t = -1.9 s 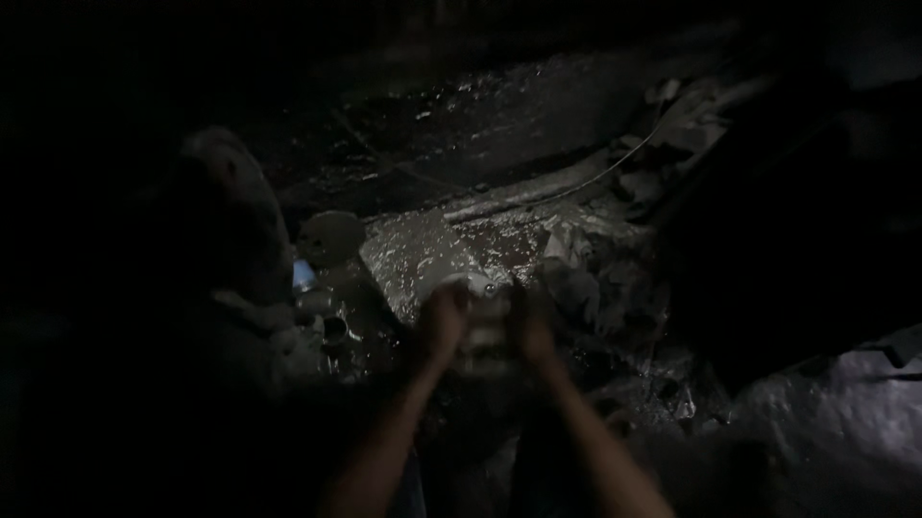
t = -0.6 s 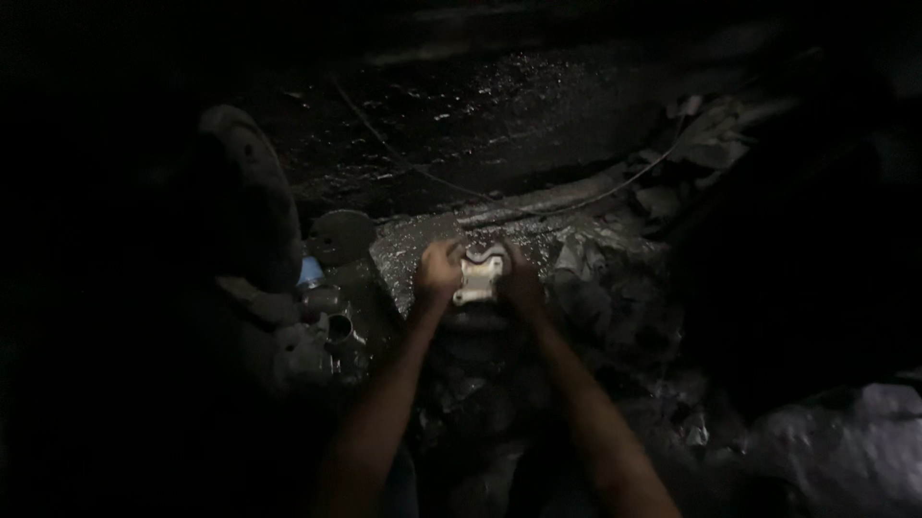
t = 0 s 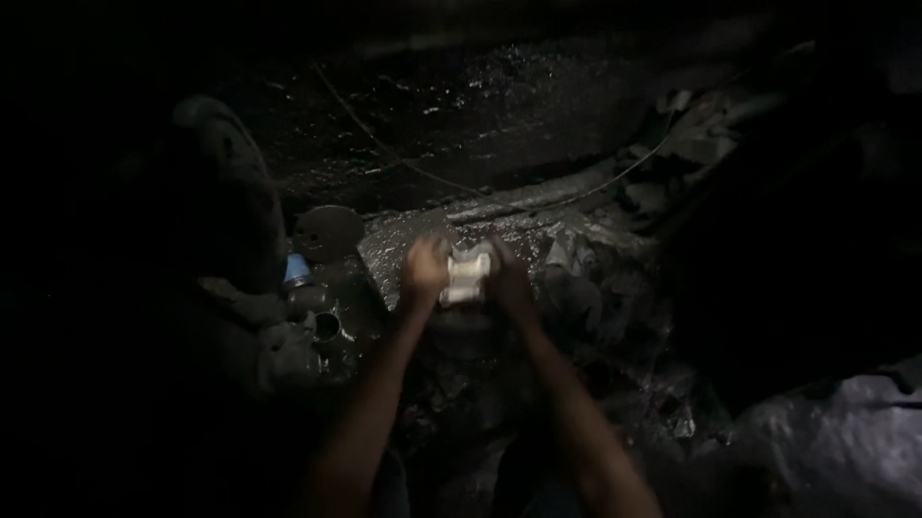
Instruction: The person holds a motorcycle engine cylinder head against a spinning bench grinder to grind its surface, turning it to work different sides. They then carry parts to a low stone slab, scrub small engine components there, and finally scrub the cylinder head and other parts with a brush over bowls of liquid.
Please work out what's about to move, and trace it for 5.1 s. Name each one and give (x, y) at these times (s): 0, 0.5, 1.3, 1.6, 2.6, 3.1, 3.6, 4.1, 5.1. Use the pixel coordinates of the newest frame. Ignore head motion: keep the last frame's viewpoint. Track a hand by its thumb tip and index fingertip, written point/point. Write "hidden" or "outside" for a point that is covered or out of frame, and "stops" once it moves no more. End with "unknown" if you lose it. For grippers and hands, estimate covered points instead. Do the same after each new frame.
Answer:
metal engine cylinder head: (467, 279) (469, 284) (468, 340) (471, 315) (467, 258) (470, 261) (473, 271) (469, 275) (470, 310)
left hand: (448, 252)/(448, 243) (446, 258)/(448, 252) (450, 301)/(452, 284) (451, 276)/(451, 275) (447, 229)/(444, 225) (452, 232)/(448, 225) (453, 246)/(447, 234) (448, 245)/(452, 243) (450, 270)/(456, 264)
right hand: (479, 260)/(486, 223) (481, 272)/(487, 229) (479, 303)/(483, 262) (485, 283)/(488, 239) (481, 233)/(486, 199) (483, 247)/(492, 212) (483, 259)/(492, 226) (476, 254)/(482, 226) (479, 277)/(487, 251)

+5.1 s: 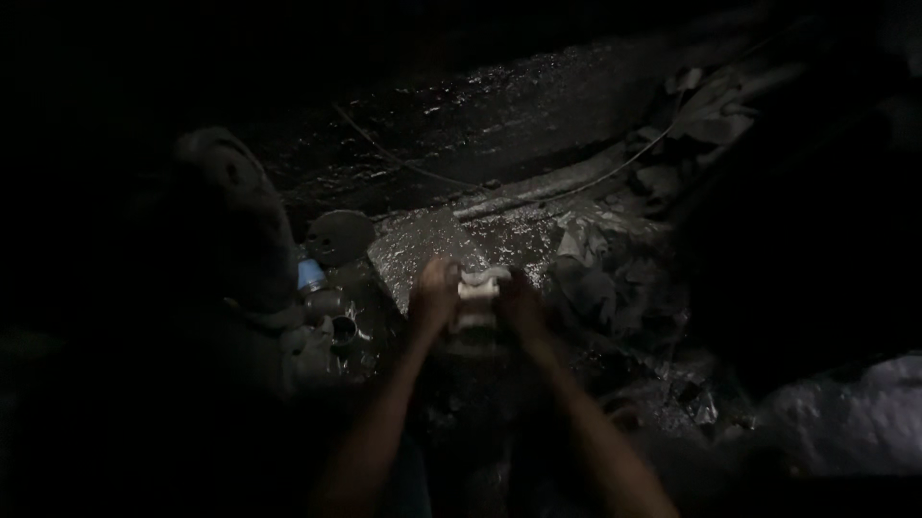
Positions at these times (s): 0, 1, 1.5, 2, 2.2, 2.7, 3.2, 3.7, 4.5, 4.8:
metal engine cylinder head: (477, 309) (480, 338) (480, 346) (482, 360) (479, 275) (481, 281) (483, 293) (486, 307) (482, 330) (481, 278)
left hand: (456, 270)/(462, 264) (464, 291)/(465, 280) (467, 297)/(463, 296) (482, 314)/(467, 300) (465, 251)/(455, 242) (462, 251)/(456, 240) (463, 267)/(465, 257) (483, 278)/(469, 275) (466, 286)/(460, 279) (456, 260)/(461, 239)
right hand: (485, 277)/(492, 250) (486, 296)/(499, 271) (494, 305)/(496, 284) (492, 319)/(497, 293) (487, 254)/(488, 234) (489, 260)/(484, 237) (495, 260)/(500, 237) (492, 280)/(496, 237) (489, 288)/(490, 253) (486, 244)/(486, 217)

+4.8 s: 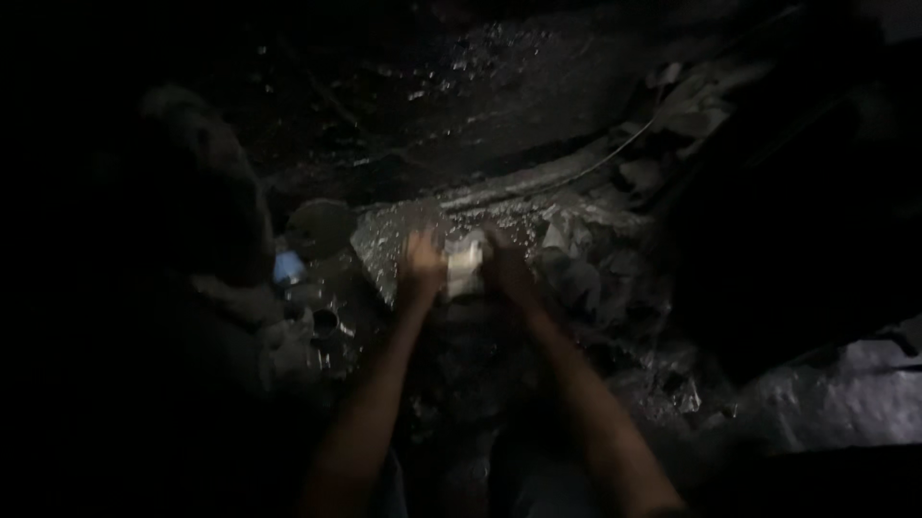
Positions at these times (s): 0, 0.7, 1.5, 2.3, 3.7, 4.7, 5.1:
metal engine cylinder head: (464, 269) (465, 291) (465, 297) (466, 298) (467, 254) (469, 300) (470, 350)
left hand: (440, 251)/(444, 230) (442, 263)/(444, 249) (448, 269)/(444, 256) (447, 261)/(445, 252) (450, 236)/(445, 225) (456, 273)/(448, 251) (454, 306)/(452, 290)
right hand: (469, 233)/(469, 206) (477, 259)/(477, 229) (472, 271)/(474, 234) (478, 258)/(479, 235) (470, 219)/(487, 204) (477, 269)/(475, 242) (482, 294)/(485, 270)

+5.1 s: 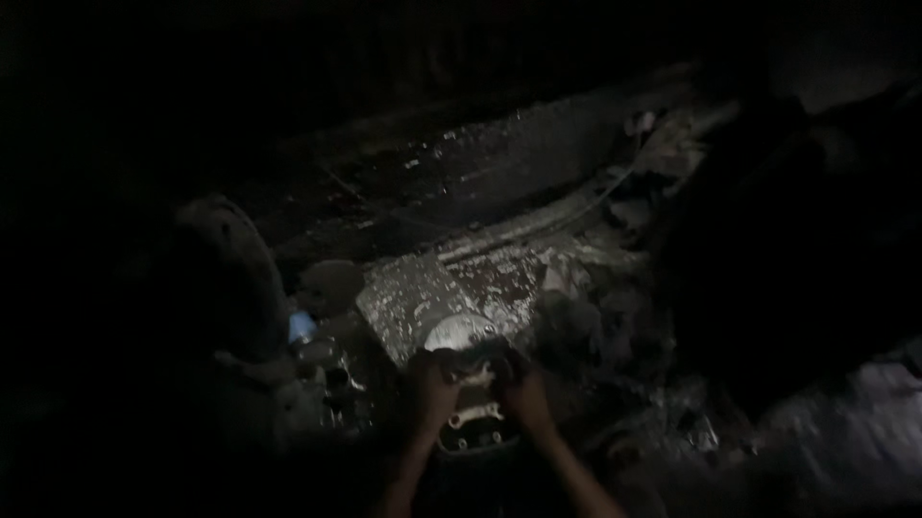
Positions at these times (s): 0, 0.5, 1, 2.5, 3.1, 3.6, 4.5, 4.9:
metal engine cylinder head: (475, 400) (475, 400) (477, 387) (451, 321) (463, 367) (456, 361) (459, 307) (475, 323)
left hand: (458, 357)/(455, 341) (464, 349)/(456, 339) (478, 348)/(454, 344) (447, 306)/(447, 278) (443, 340)/(446, 310) (446, 322)/(443, 299) (459, 286)/(460, 261) (463, 301)/(468, 278)
right hand: (483, 345)/(485, 321) (488, 341)/(487, 324) (482, 341)/(485, 319) (455, 298)/(456, 279) (464, 324)/(462, 313) (462, 322)/(461, 310) (469, 264)/(471, 250) (480, 281)/(476, 276)

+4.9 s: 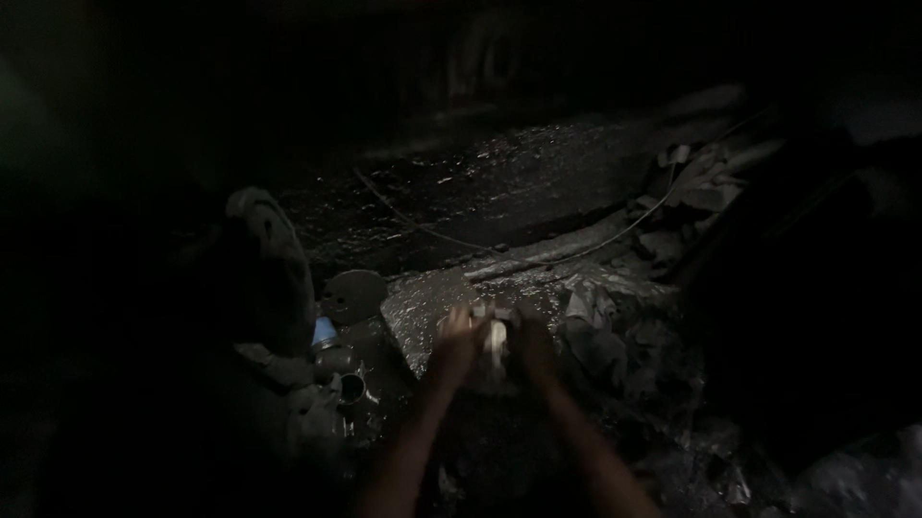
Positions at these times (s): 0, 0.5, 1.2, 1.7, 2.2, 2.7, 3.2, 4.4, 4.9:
metal engine cylinder head: (496, 347) (502, 363) (477, 329) (474, 326) (476, 326) (479, 323) (478, 323) (467, 362) (470, 346)
left hand: (485, 323)/(491, 300) (493, 338)/(492, 316) (476, 309)/(480, 286) (466, 313)/(480, 282) (463, 306)/(469, 284) (468, 305)/(477, 273) (465, 316)/(477, 280) (459, 336)/(451, 318) (464, 317)/(462, 297)
right hand: (503, 304)/(500, 299) (500, 328)/(500, 315) (487, 300)/(494, 285) (483, 292)/(491, 274) (486, 286)/(492, 273) (482, 286)/(481, 276) (480, 295)/(482, 278) (471, 325)/(474, 315) (474, 307)/(478, 299)

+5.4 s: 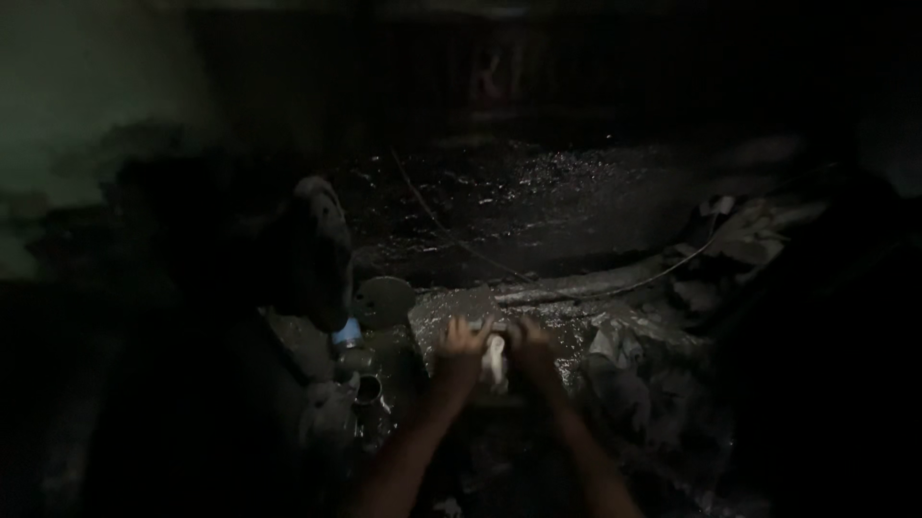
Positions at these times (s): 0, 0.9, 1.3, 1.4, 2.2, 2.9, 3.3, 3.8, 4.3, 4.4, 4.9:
metal engine cylinder head: (496, 360) (506, 354) (501, 418) (507, 361) (501, 432) (509, 385) (505, 445) (503, 443) (505, 443) (507, 428) (507, 434)
left hand: (488, 341)/(497, 314) (487, 347)/(502, 312) (487, 377)/(496, 332) (495, 346)/(490, 293) (488, 381)/(487, 362) (501, 345)/(497, 324) (489, 392)/(491, 371) (484, 389)/(487, 362) (487, 390)/(486, 371) (489, 378)/(489, 361) (488, 390)/(487, 362)
right hand: (506, 325)/(505, 318) (514, 318)/(526, 304) (517, 363)/(515, 360) (519, 324)/(524, 322) (514, 379)/(524, 370) (524, 340)/(527, 337) (519, 384)/(522, 369) (516, 382)/(518, 370) (514, 383)/(519, 370) (516, 374)/(520, 361) (522, 371)/(524, 351)

